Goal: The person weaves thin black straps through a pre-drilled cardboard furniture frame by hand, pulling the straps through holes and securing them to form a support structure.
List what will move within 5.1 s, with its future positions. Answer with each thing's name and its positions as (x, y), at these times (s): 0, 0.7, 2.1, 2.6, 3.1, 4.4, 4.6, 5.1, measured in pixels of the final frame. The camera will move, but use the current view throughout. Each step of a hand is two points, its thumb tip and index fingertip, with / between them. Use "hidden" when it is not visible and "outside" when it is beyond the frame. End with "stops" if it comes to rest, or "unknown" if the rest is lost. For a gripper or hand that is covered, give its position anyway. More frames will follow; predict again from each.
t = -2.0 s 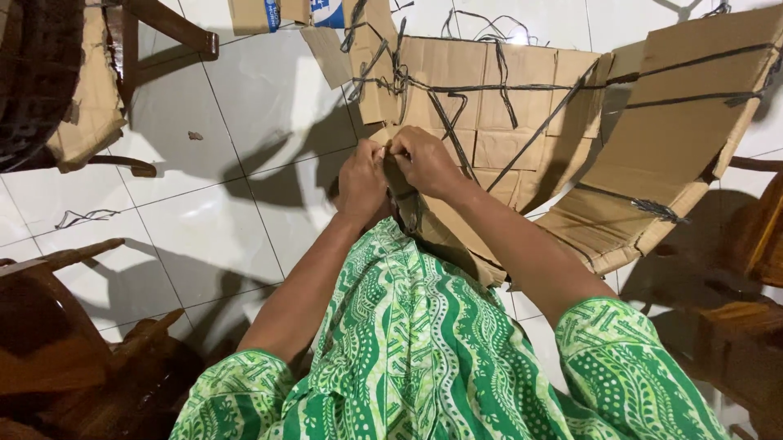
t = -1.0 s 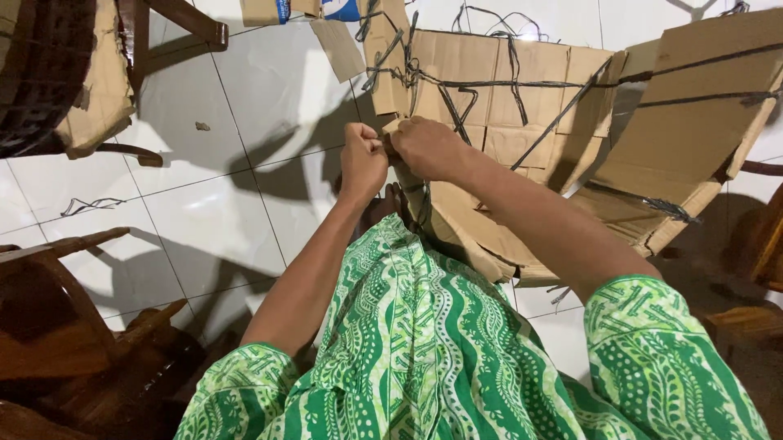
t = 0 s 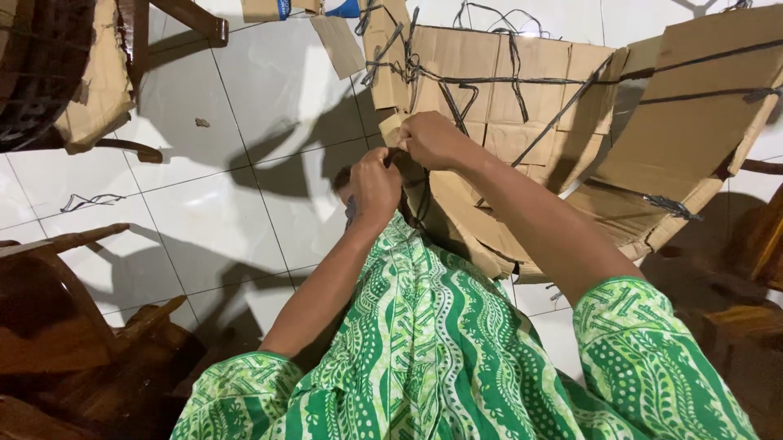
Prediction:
cardboard-wrapped chair: (544, 144) (544, 144) (544, 144) (544, 144) (544, 144) (489, 131) (479, 137) (484, 140)
thin black strap: (394, 150) (401, 147) (400, 158) (398, 154) (408, 149) (411, 136) stops
thin black strap: (515, 73) (515, 73) (515, 73) (515, 73) (515, 73) (494, 91) (489, 93) (487, 87)
left hand: (392, 158)/(385, 147) (401, 166)/(393, 149) (387, 176)/(388, 163) (385, 170)/(386, 159) (390, 162)/(383, 159) (357, 111)/(321, 85) (345, 114)/(308, 91) (357, 107)/(315, 84)
right hand: (406, 146)/(412, 150) (410, 139)/(404, 132) (408, 151)/(402, 139) (407, 145)/(404, 138) (425, 139)/(419, 120) (490, 135)/(492, 127) (486, 135)/(489, 119) (479, 137)/(485, 113)

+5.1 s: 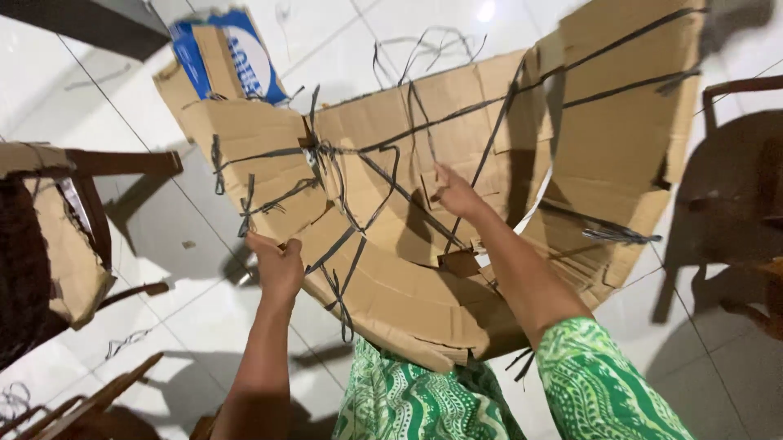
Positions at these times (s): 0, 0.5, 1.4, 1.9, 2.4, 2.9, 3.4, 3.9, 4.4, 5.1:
cardboard-wrapped chair: (447, 196) (459, 201) (459, 201) (459, 201) (459, 201) (459, 201) (459, 201) (443, 199) (436, 198) (473, 172)
thin black strap: (428, 132) (407, 300) (394, 397) (467, 423) (469, 403) (433, 431) (475, 405) (561, 297) (454, 233) (416, 255)
left hand: (295, 240)/(245, 232) (373, 296)/(402, 290) (394, 385)/(395, 347) (360, 346)/(391, 348) (396, 391)/(390, 394) (407, 404)/(408, 408) (393, 364)/(394, 364) (401, 294)/(369, 297) (387, 304)/(366, 304) (343, 342)/(360, 325)
right hand: (440, 193)/(437, 160) (427, 397)/(403, 388) (400, 394)/(406, 394) (489, 388)/(481, 394) (519, 369)/(523, 342) (458, 397)/(456, 394) (535, 389)/(534, 391) (579, 296)/(576, 297) (464, 232)/(463, 232) (408, 240)/(409, 245)

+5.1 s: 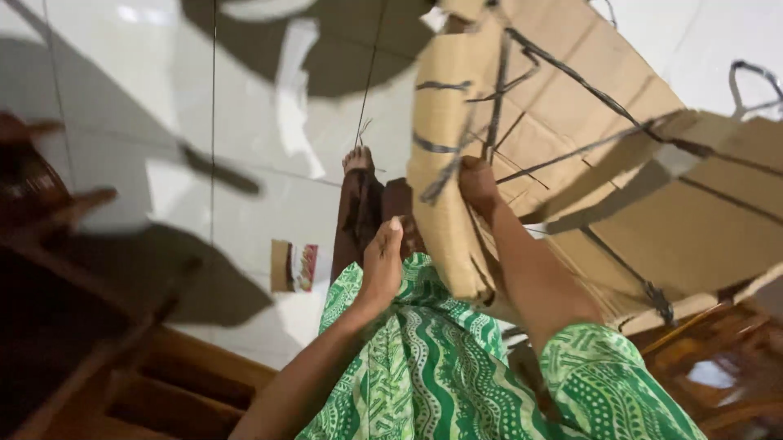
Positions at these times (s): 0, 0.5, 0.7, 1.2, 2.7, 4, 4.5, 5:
cardboard-wrapped chair: (563, 171) (583, 158) (584, 162) (559, 171) (635, 312) stops
thin black strap: (478, 190) (430, 181) (440, 168) (377, 187) (464, 244) (448, 230) (441, 231) (452, 242)
left hand: (399, 217)/(397, 209) (433, 182)/(438, 189) (441, 167)/(446, 176) (333, 170)/(349, 179) (451, 236)/(426, 251) (440, 211)/(426, 234) (444, 214)/(437, 196) (450, 262)/(446, 240)
right hand: (460, 170)/(454, 173) (443, 178)/(450, 163) (449, 179)/(454, 170) (462, 186)/(464, 191) (496, 260)/(488, 231) (457, 248)/(465, 231) (456, 248)/(445, 234) (456, 247)/(453, 247)

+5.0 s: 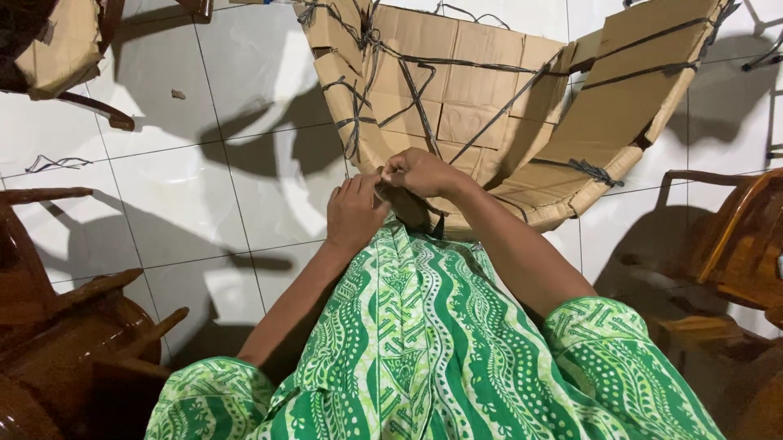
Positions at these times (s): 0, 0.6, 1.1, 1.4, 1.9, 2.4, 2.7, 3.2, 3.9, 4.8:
thin black strap: (384, 181) (380, 183) (371, 196) (379, 186) (376, 173) (373, 181) (377, 179) (384, 178) (397, 178) (399, 177)
left hand: (393, 199)/(377, 179) (377, 195)/(370, 199) (335, 201)/(345, 209) (387, 197)/(375, 195) (366, 170)/(372, 181) (365, 167)/(366, 174) (365, 177)/(364, 178) (383, 199)/(380, 196) (369, 197)/(369, 213) (383, 196)/(378, 203)
right hand: (389, 182)/(390, 186) (385, 183)/(388, 182) (386, 182)/(389, 183) (386, 182)/(391, 183) (385, 180)/(387, 176) (385, 185)/(390, 187) (388, 187)/(393, 189) (388, 185)/(393, 185) (417, 153)/(418, 166) (417, 140)/(415, 154)

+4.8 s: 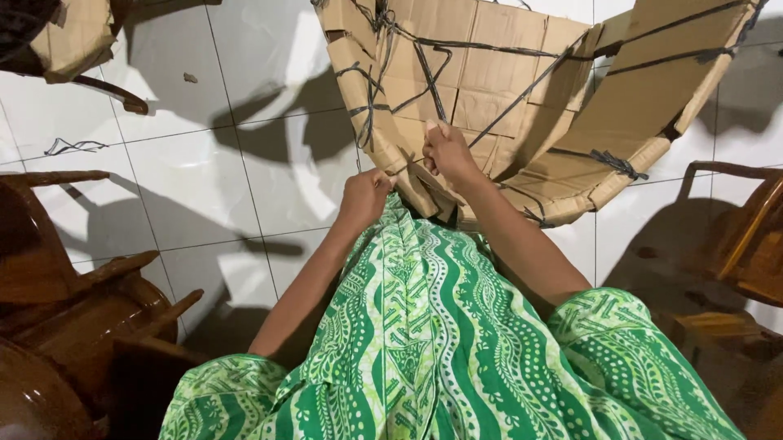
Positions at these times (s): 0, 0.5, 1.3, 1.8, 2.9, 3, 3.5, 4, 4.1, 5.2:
left hand: (394, 185)/(388, 192) (383, 180)/(386, 191) (391, 180)/(383, 185) (398, 170)/(404, 172) (396, 159)/(403, 170) (396, 159)/(404, 168) (394, 161)/(399, 169) (397, 177)/(387, 146) (397, 178)/(389, 148) (401, 171)/(399, 170)
right hand: (429, 127)/(427, 142) (417, 172)/(419, 170) (412, 170)/(416, 169) (423, 169)/(429, 171) (417, 160)/(418, 168) (419, 156)/(421, 163) (408, 170)/(400, 146) (404, 163)/(404, 159) (406, 166)/(403, 162) (409, 168)/(407, 176)

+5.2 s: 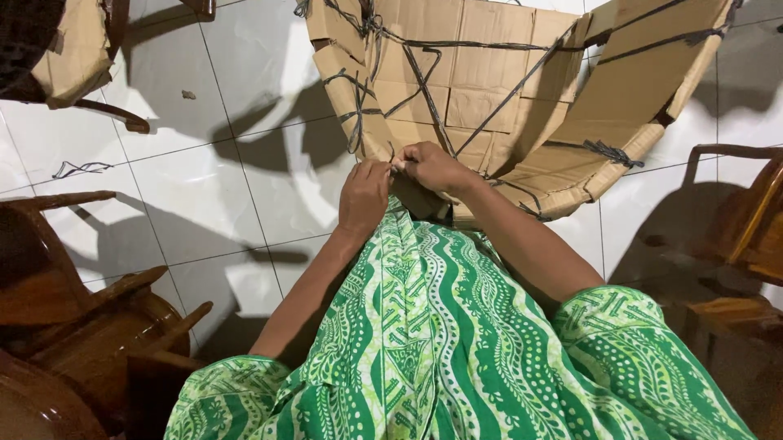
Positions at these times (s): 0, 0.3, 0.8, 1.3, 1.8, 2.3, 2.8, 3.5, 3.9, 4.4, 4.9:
cardboard-wrapped chair: (499, 106) (499, 106) (499, 106) (499, 106) (490, 101) (493, 88) (505, 68) (491, 65) (493, 69) (474, 76) (474, 76)
thin black strap: (393, 163) (394, 164) (393, 165) (400, 165) (395, 139) stops
thin black strap: (431, 70) (431, 70) (431, 70) (431, 70) (431, 70) (431, 70) (431, 70) (414, 91) (457, 69) (454, 118) (403, 210)
left hand: (391, 171)/(390, 170) (397, 174)/(389, 168) (390, 171)/(385, 179) (386, 180)/(382, 185) (399, 154)/(362, 147) (394, 150)/(372, 150) (388, 141)/(365, 143) (393, 130)/(368, 134) (380, 123)/(358, 126) (387, 136)/(378, 146) (339, 174)/(357, 183)
right hand: (400, 167)/(399, 175) (399, 166)/(400, 175) (397, 168)/(397, 169) (409, 165)/(411, 164) (415, 200)/(423, 170) (411, 193)/(420, 168) (457, 122)/(458, 120) (452, 100)/(448, 94) (482, 92)/(476, 90) (477, 133)/(479, 115) (431, 219)/(426, 216)

